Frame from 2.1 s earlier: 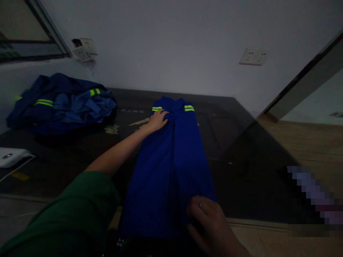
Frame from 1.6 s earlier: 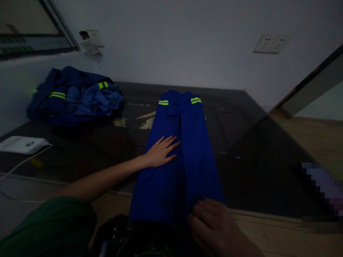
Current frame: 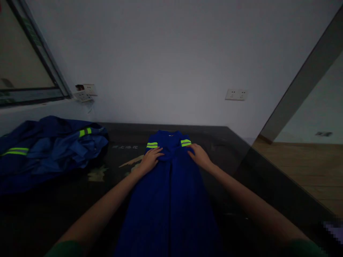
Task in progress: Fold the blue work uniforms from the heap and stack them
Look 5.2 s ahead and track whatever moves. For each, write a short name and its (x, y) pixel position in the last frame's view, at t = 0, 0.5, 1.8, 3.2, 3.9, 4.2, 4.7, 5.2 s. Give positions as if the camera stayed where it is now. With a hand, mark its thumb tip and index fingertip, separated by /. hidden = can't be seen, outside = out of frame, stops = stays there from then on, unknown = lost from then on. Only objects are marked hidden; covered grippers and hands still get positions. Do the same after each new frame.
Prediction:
blue work jacket with neon stripes: (169, 189) (169, 187) (170, 177) (169, 176) (164, 182) (165, 176) stops
left hand: (155, 159)/(164, 154) (158, 167)/(166, 159) (167, 176)/(181, 166) (173, 178)/(179, 169) (173, 158)/(176, 152) (180, 134)/(178, 135) (182, 136)/(177, 134) (180, 135)/(180, 133)
right hand: (188, 153)/(186, 150) (180, 150)/(180, 146) (186, 136)/(186, 135) (191, 140)/(192, 139) (186, 158)/(190, 160) stops

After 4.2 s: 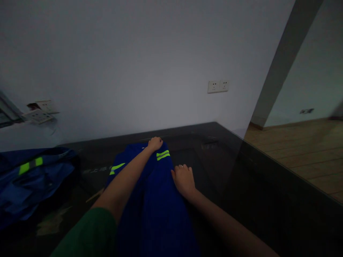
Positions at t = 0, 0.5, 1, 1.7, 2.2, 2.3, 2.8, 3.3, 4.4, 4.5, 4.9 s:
blue work jacket with neon stripes: (147, 200) (149, 198) (150, 198) (150, 199) (148, 198) (147, 199) (146, 210) (146, 245) outside outside outside
left hand: (163, 141)/(162, 142) (167, 142)/(161, 140) (165, 141)/(165, 139) (168, 141)/(169, 139) (169, 148)/(168, 144) (170, 148)/(169, 143) (171, 155)/(172, 151) (175, 160)/(176, 152) outside outside outside
right hand: (173, 169)/(175, 171) (173, 169)/(175, 172) (173, 169)/(174, 172) (173, 169)/(174, 172) (173, 169)/(174, 172) (173, 169)/(174, 172) (172, 170)/(172, 160) outside/(179, 246) outside outside outside

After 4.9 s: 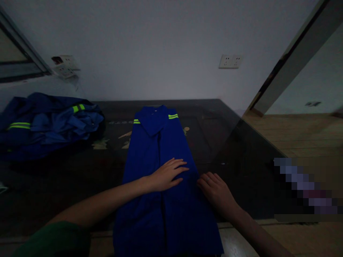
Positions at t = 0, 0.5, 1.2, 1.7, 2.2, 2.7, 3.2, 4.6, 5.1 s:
blue work jacket with neon stripes: (161, 171) (160, 166) (160, 159) (160, 161) (159, 160) (159, 160) (159, 162) (157, 165) (160, 166)
left hand: (181, 181)/(190, 171) (153, 136)/(157, 129) (150, 131)/(155, 128) (154, 137)/(159, 132) (155, 138)/(159, 135) (155, 138)/(159, 136) (160, 143)/(162, 142) (160, 250)/(179, 247) (156, 145)/(157, 135)
right hand: (200, 182)/(199, 186) (225, 228)/(221, 225) (162, 130)/(159, 125) (164, 127)/(162, 126) (160, 128)/(159, 129) (158, 129)/(160, 131) (166, 120)/(163, 121) (154, 130)/(155, 128) (159, 131)/(157, 128)

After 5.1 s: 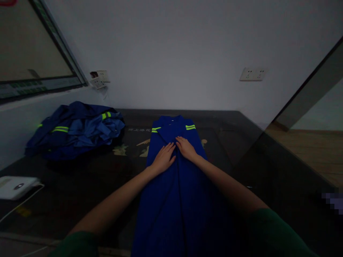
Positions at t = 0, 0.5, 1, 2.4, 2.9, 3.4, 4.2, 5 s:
blue work jacket with neon stripes: (178, 180) (177, 175) (178, 187) (182, 204) (193, 255) (219, 211) (185, 178) (186, 177)
left hand: (175, 156)/(176, 147) (175, 159)/(176, 150) (176, 222)/(183, 195) outside outside (144, 145)/(150, 130) (162, 141)/(161, 144) (158, 139)/(156, 141)
right hand: (178, 142)/(176, 139) (174, 147)/(174, 140) (174, 147)/(173, 139) outside/(213, 255) outside (309, 160)/(276, 121) (204, 142)/(203, 141) (207, 139)/(206, 134)

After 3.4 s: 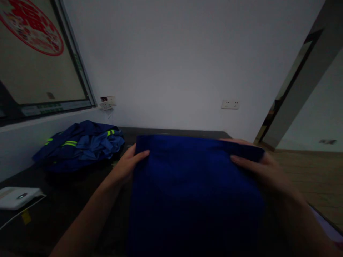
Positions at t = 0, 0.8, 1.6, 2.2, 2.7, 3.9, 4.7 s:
blue work jacket with neon stripes: (193, 193) (177, 191) (178, 190) (178, 187) stops
left hand: (148, 153)/(151, 143) (158, 156)/(157, 158) (154, 154)/(153, 156) (152, 161)/(149, 167) (153, 162)/(152, 166) (155, 156)/(152, 152) (154, 154)/(153, 149)
right hand: (232, 157)/(220, 138) (194, 158)/(193, 157) (197, 155)/(195, 150) (201, 157)/(201, 160) (200, 159)/(199, 160) (194, 155)/(195, 152) (195, 155)/(194, 151)

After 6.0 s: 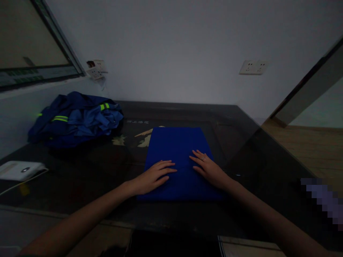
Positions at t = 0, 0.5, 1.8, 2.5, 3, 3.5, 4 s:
left hand: (168, 178)/(178, 172) (165, 194)/(175, 177) (143, 191)/(147, 179) (144, 186)/(143, 175) (160, 180)/(164, 168) (174, 197)/(177, 176) (168, 172)/(168, 160)
right hand: (193, 168)/(187, 157) (195, 181)/(188, 168) (221, 188)/(218, 182) (215, 184)/(218, 181) (203, 184)/(204, 169) (201, 194)/(203, 174) (199, 175)/(201, 158)

